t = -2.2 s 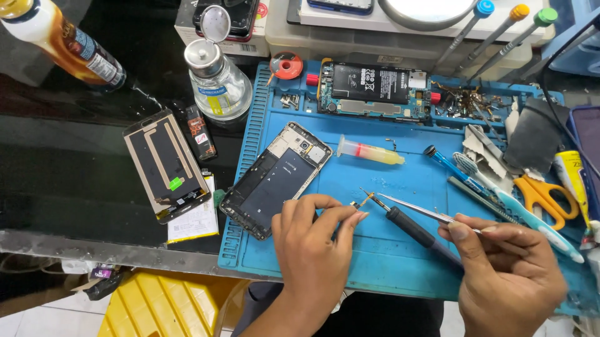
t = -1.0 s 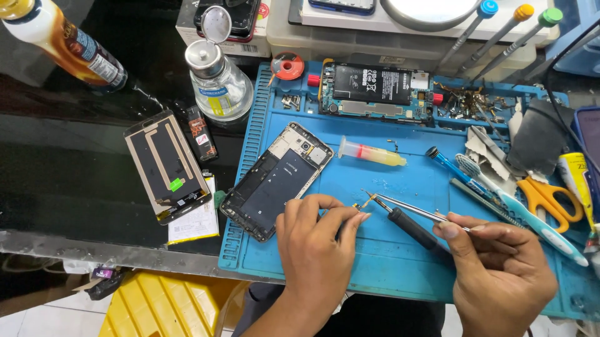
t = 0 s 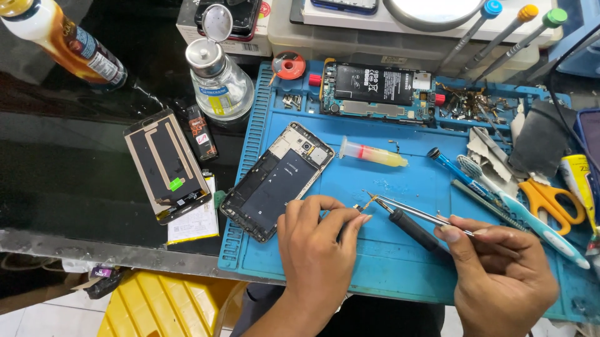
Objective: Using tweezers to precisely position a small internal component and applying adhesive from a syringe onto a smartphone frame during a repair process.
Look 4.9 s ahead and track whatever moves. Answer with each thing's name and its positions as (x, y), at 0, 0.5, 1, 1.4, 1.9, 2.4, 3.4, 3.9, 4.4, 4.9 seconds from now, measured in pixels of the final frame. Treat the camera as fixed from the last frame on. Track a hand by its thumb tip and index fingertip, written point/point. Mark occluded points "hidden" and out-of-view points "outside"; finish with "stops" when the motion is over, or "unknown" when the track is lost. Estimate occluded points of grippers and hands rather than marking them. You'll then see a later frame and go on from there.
metal tweezers: (444, 223) (445, 224) (444, 224) (445, 227) (446, 227) (446, 228) (439, 233) stops
right hand: (446, 222)/(476, 233) (449, 222)/(475, 236) (447, 221)/(474, 236) (444, 223)/(474, 236) (444, 226)/(473, 239) (446, 224)/(475, 240) (441, 230)/(472, 244) (440, 231)/(469, 247) stops

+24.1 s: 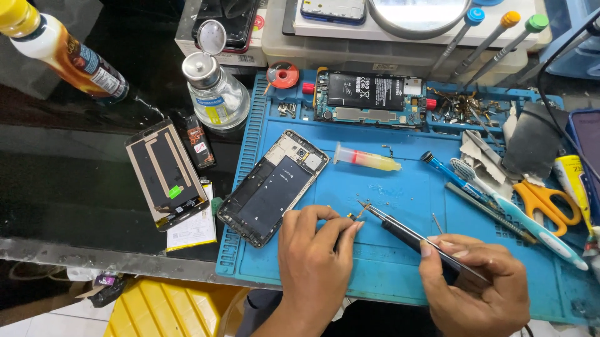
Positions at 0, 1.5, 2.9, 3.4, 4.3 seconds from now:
metal tweezers: (427, 243) (425, 241) (429, 242) (429, 241) (448, 239)
right hand: (424, 239)/(462, 256) (422, 237)/(456, 251) (423, 242)/(459, 246) (423, 242)/(466, 246) (449, 237)/(472, 238)

